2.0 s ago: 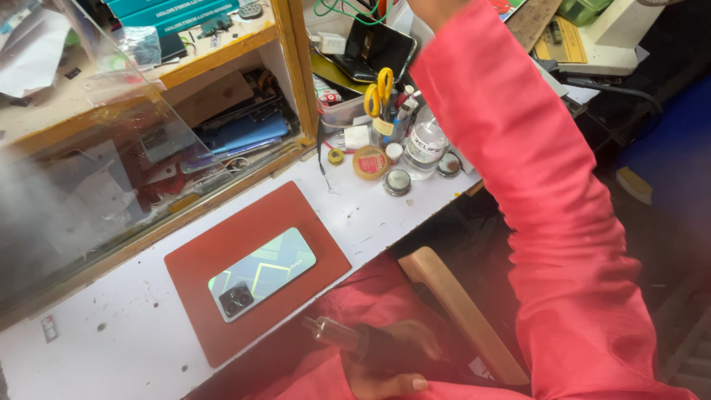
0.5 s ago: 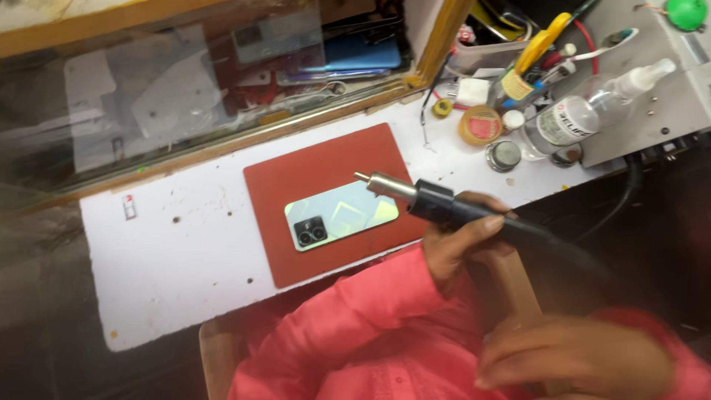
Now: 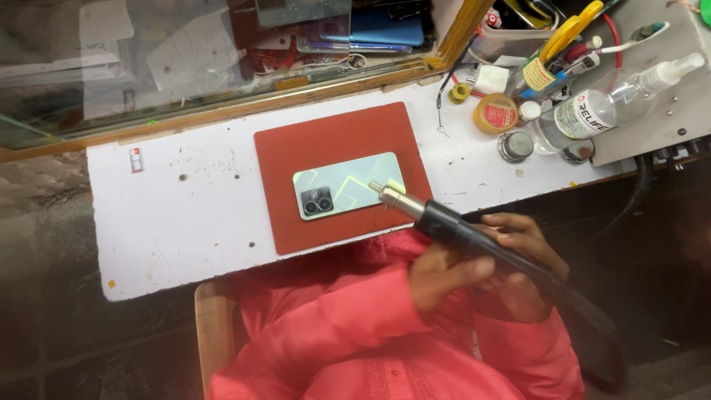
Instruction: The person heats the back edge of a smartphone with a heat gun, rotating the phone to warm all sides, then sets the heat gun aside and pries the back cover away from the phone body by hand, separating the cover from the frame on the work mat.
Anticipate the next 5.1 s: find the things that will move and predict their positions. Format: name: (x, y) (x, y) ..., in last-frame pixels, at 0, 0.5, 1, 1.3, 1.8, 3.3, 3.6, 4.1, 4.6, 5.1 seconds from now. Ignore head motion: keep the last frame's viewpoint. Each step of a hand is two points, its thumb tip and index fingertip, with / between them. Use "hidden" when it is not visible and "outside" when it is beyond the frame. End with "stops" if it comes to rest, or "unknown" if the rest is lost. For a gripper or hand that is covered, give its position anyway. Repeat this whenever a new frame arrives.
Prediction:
light green smartphone: (349, 187) (349, 182) (350, 187) (357, 151) (357, 152) (355, 153) (353, 151) stops
black heat gun with metal nozzle: (467, 237) (486, 231) (456, 243) (430, 244) (376, 238) (375, 233) (403, 223) (491, 213) (482, 223) (418, 224)
left hand: (483, 270)/(494, 244) (329, 219)/(291, 166) (317, 199)/(304, 175) (314, 167)/(309, 149) (301, 157)/(310, 142) (276, 104)/(334, 135) (290, 117)/(330, 132) (321, 151)/(331, 135) (314, 145)/(328, 135) (309, 157)/(324, 124)
right hand: (517, 280)/(507, 239) (495, 263)/(518, 234) (465, 268)/(480, 232) (438, 273)/(453, 237) (382, 257)/(392, 227) (377, 255)/(387, 225) (403, 248)/(416, 218) (499, 242)/(519, 212) (489, 252)/(508, 220) (421, 246)/(432, 213)

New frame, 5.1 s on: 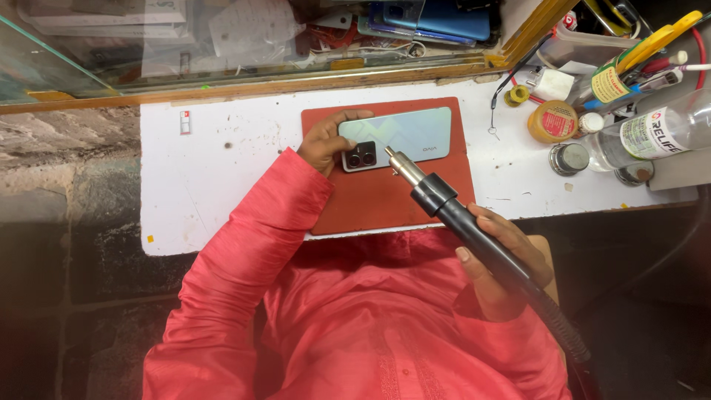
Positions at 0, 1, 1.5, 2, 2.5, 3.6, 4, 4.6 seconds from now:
black heat gun with metal nozzle: (462, 224) (465, 209) (492, 206) (414, 222) (414, 241) (428, 238) (485, 229) (506, 213)
left hand: (354, 144)/(373, 113) (345, 156)/(367, 107) (345, 153)/(370, 118) (331, 119)/(366, 108) (329, 117)/(365, 106) (329, 120)/(364, 104) (329, 122)/(365, 105) (332, 133)/(364, 107)
right hand: (462, 247)/(480, 216) (460, 229)/(482, 204) (482, 222)/(509, 200) (415, 245)/(429, 215) (413, 260)/(424, 233) (426, 258)/(441, 232) (477, 246)/(500, 223) (497, 230)/(523, 208)

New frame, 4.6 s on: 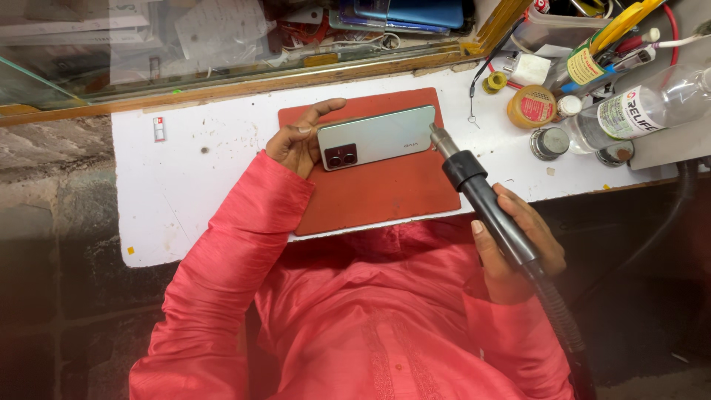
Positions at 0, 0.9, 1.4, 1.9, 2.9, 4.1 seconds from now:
black heat gun with metal nozzle: (484, 202) (487, 203) (462, 197) (399, 209) (388, 215) (391, 230)
right hand: (477, 219)/(501, 196) (481, 221)/(504, 199) (458, 218)/(481, 191) (402, 234)/(415, 204) (392, 240)/(403, 210) (395, 251)/(402, 222)

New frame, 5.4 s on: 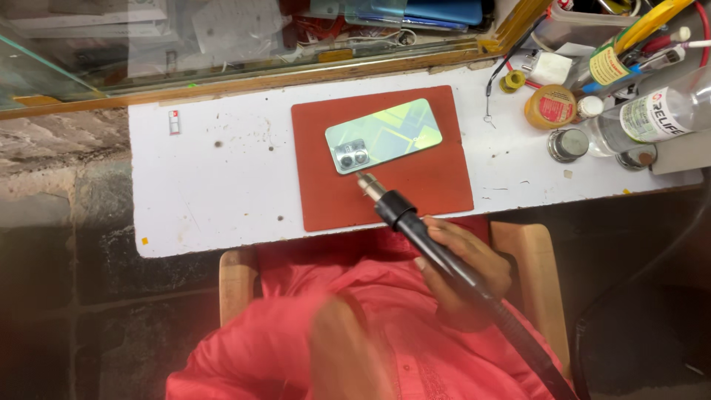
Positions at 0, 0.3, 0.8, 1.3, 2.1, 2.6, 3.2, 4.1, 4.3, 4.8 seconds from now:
black heat gun with metal nozzle: (422, 237) (464, 226) (438, 231) (424, 235) (466, 224) (469, 223) (503, 191) (503, 214) stops
right hand: (422, 258)/(434, 228) (455, 247)/(474, 219) (436, 256)/(450, 228) (425, 256)/(439, 228) (458, 243)/(480, 217) (460, 242)/(483, 216) (497, 214)/(523, 191) (497, 235)/(523, 212) stops

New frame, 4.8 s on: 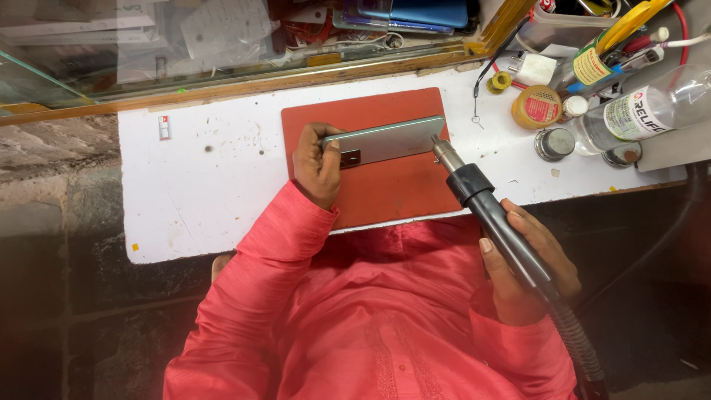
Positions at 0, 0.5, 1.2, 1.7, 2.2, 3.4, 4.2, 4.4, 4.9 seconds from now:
black heat gun with metal nozzle: (492, 216) (473, 211) (495, 202) (415, 212) (383, 225) (386, 220) (385, 230) (396, 238) (387, 239)
left hand: (331, 142)/(336, 134) (329, 144)/(334, 132) (337, 138)/(335, 130) (308, 135)/(334, 131) (291, 133)/(336, 132) (289, 129)/(338, 131) (292, 134)/(334, 129) stops
right hand: (488, 236)/(512, 212) (470, 238)/(496, 211) (485, 222)/(513, 201) (413, 238)/(430, 209) (387, 249)/(396, 221) (388, 245)/(399, 215) (389, 253)/(397, 225) (396, 258)/(406, 231) (390, 261)/(400, 234)

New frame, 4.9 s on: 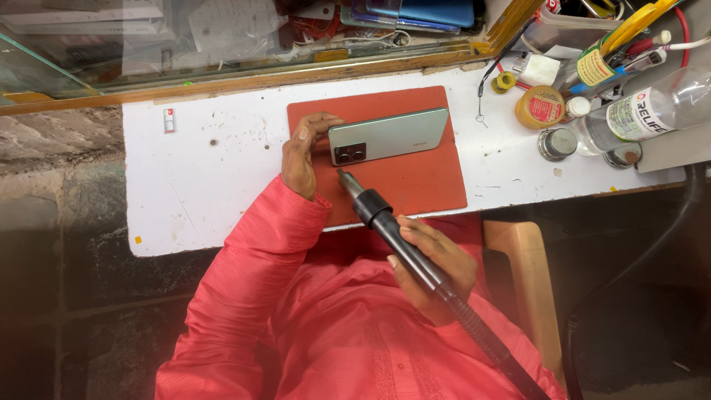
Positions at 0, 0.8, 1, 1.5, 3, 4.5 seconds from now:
black heat gun with metal nozzle: (393, 233) (407, 231) (429, 228) (434, 225) (451, 224) (496, 203)
right hand: (396, 256)/(406, 228) (407, 254)/(421, 228) (426, 250)/(443, 226) (430, 248)/(447, 223) (447, 245)/(465, 219) (487, 225)/(514, 202)

